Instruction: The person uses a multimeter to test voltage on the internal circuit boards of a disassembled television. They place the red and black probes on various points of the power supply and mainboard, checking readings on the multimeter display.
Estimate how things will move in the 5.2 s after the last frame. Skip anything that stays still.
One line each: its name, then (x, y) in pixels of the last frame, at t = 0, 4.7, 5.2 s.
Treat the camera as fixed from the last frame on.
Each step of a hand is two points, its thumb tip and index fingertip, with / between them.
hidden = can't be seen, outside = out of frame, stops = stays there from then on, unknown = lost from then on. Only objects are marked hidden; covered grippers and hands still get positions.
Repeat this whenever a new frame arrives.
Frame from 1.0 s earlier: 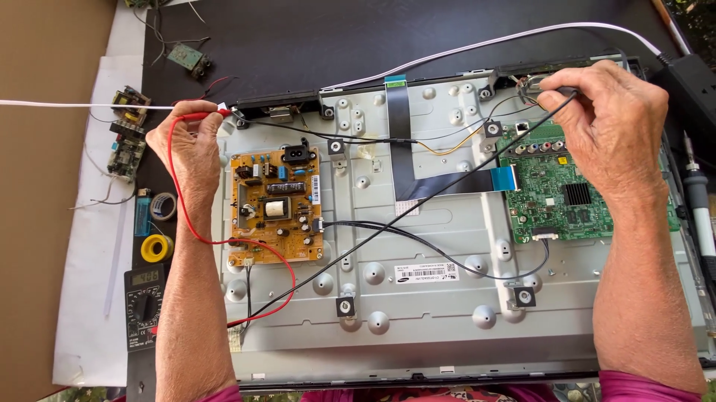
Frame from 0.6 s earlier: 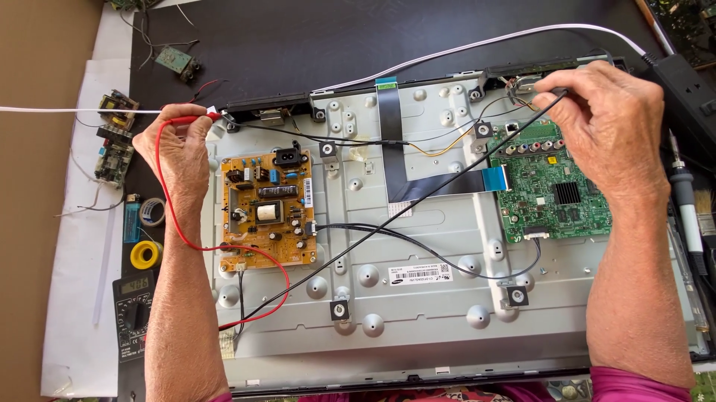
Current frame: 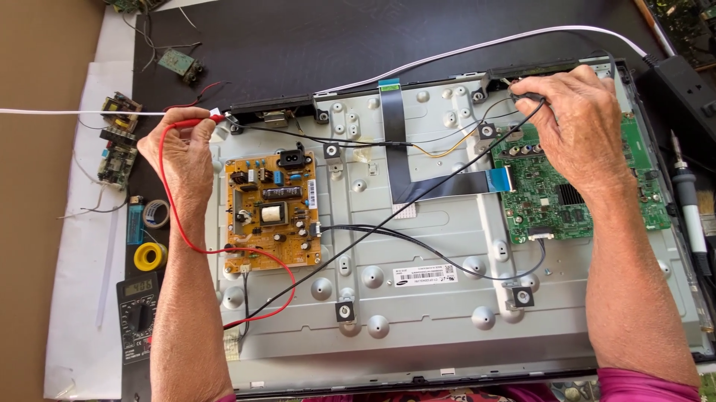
black digital multimeter: (136, 318) (292, 305) (269, 315)
left hand: (214, 117)/(213, 117) (318, 305)/(247, 268) (318, 312)/(261, 281)

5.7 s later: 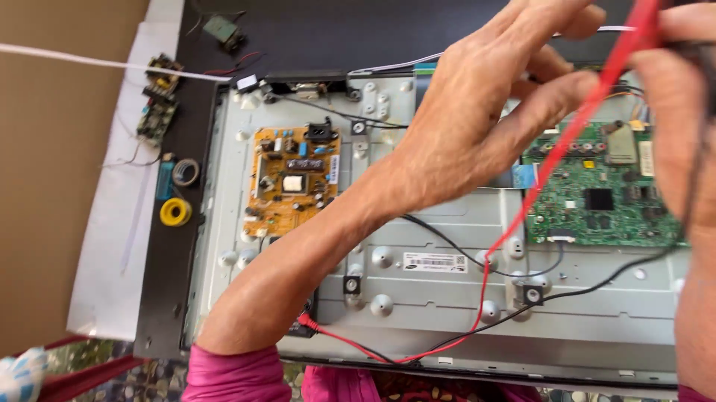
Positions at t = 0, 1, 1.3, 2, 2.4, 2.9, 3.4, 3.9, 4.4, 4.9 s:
red test probe: hidden (581, 33) (561, 45) (577, 40) (563, 39) (560, 36) (561, 46) (562, 54) (576, 65) (577, 66)
black test probe: hidden (712, 41) outside (699, 86) (693, 87) (685, 91) (684, 92) (682, 96) stops
left hand: (578, 84)/outside (579, 52)/(590, 47) (552, 68)/(568, 65) (566, 68)/(585, 69) (553, 70)/(568, 73) (549, 67)/(562, 70) (543, 70)/(563, 74) (546, 75)/(559, 77) (544, 64)/(557, 78) (541, 69)/(558, 80)

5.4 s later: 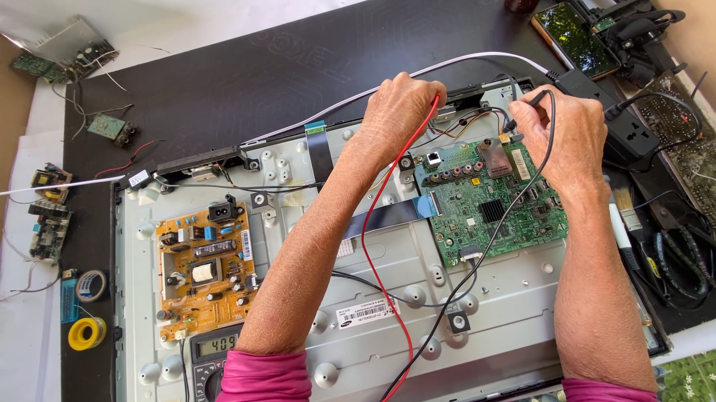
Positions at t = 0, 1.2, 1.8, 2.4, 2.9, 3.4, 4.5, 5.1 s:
left hand: (405, 109)/(428, 115) (421, 109)/(424, 112) (427, 109)/(428, 109) (429, 110)/(427, 108) (429, 109)/(427, 107) (429, 108)/(427, 109) (422, 106)/(428, 109) (423, 107)/(429, 109)

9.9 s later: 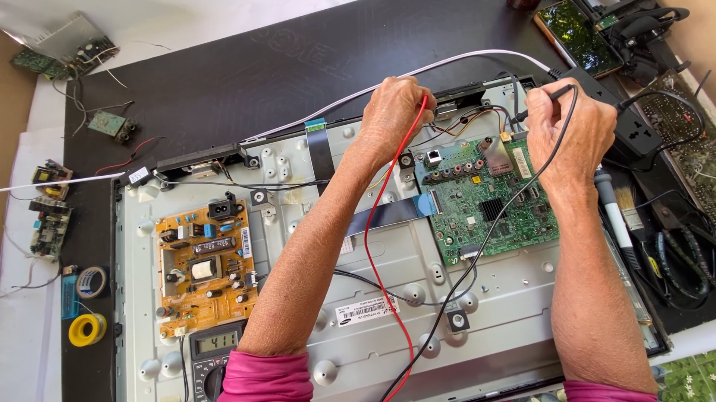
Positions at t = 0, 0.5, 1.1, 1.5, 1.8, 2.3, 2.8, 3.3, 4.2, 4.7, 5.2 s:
red test probe: (425, 100) (421, 97) (426, 96) (423, 94) (422, 96) (421, 94) (422, 93) (424, 92) (426, 93) (420, 86) (409, 82)
left hand: (420, 115)/(431, 116) (422, 111)/(431, 114) (429, 107)/(438, 107) (425, 109)/(432, 108) (423, 110)/(432, 112) (422, 109)/(430, 109) (423, 108)/(431, 108) (424, 108)/(432, 106) (426, 109)/(433, 108) (420, 105)/(428, 108) (410, 105)/(426, 106)

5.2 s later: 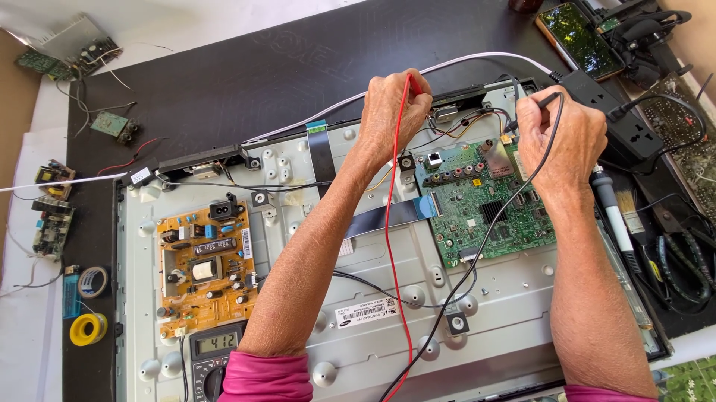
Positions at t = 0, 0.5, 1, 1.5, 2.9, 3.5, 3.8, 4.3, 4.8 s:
red test probe: (409, 84) (415, 88) (412, 82) (423, 91) (415, 85) (415, 87) stops

